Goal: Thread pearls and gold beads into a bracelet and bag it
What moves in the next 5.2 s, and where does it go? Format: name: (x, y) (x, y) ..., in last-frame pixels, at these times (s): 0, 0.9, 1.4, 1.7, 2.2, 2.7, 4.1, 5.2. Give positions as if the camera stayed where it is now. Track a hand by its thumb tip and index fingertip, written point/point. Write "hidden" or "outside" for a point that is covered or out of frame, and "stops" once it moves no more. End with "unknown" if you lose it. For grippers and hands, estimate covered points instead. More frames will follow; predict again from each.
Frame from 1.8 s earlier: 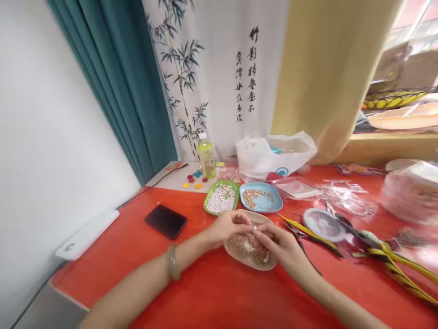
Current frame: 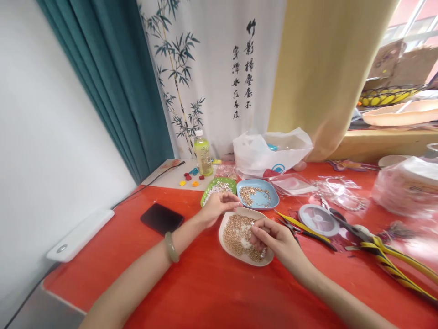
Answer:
left hand: (240, 204)/(240, 202) (249, 218)/(249, 213) (249, 220)/(249, 215) (253, 225)/(256, 220) (250, 218)/(247, 216) (250, 218)/(251, 213) (239, 226)/(242, 230) (250, 216)/(249, 215)
right hand: (251, 225)/(253, 236) (252, 226)/(255, 239) (252, 227)/(256, 240) (252, 227)/(255, 238) (251, 225)/(251, 228) (253, 223)/(250, 226) (253, 223)/(257, 233) (251, 227)/(256, 235)

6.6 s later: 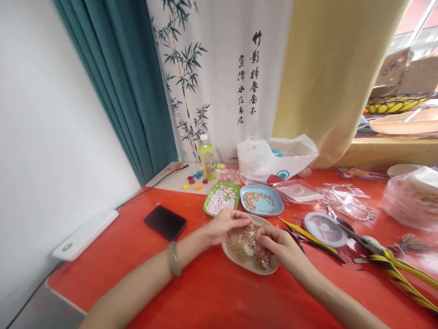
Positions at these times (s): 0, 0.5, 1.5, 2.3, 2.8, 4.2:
left hand: (253, 224)/(252, 225) (254, 225)/(253, 225) (255, 226)/(256, 220) (222, 211)/(225, 210) (237, 206)/(238, 205) (258, 229)/(255, 221)

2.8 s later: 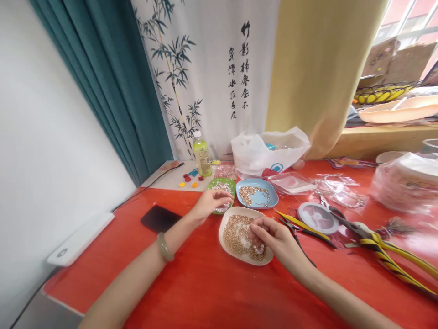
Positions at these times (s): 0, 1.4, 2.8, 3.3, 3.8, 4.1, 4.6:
left hand: (233, 200)/(234, 200) (253, 222)/(251, 214) (240, 224)/(240, 230) (247, 236)/(247, 239) (248, 218)/(246, 217) (248, 217)/(247, 217) (247, 223)/(249, 222)
right hand: (251, 224)/(254, 234) (251, 225)/(255, 235) (258, 217)/(259, 226) (257, 218)/(259, 227) (254, 227)/(255, 234) (251, 230)/(253, 239) (254, 226)/(256, 233)

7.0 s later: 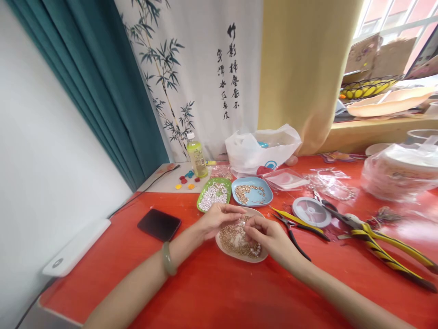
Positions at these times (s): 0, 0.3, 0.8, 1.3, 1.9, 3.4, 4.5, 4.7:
left hand: (243, 217)/(245, 212) (243, 217)/(240, 212) (244, 220)/(243, 214) (228, 202)/(229, 201) (205, 197)/(212, 197) (205, 198)/(210, 199) (240, 212)/(241, 210) (242, 215)/(242, 211)

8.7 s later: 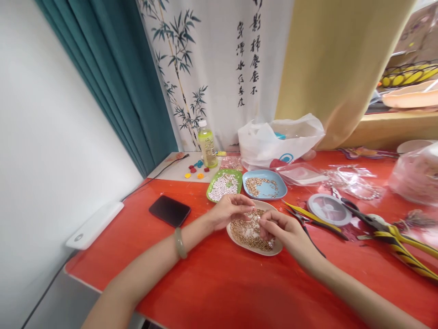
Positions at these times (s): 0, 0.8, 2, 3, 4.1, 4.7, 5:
left hand: (254, 210)/(253, 206) (255, 212)/(252, 207) (246, 216)/(249, 217) (257, 205)/(255, 203) stops
right hand: (260, 219)/(264, 231) (260, 219)/(264, 229) (259, 218)/(260, 220) (259, 217)/(259, 224) (261, 217)/(263, 226) stops

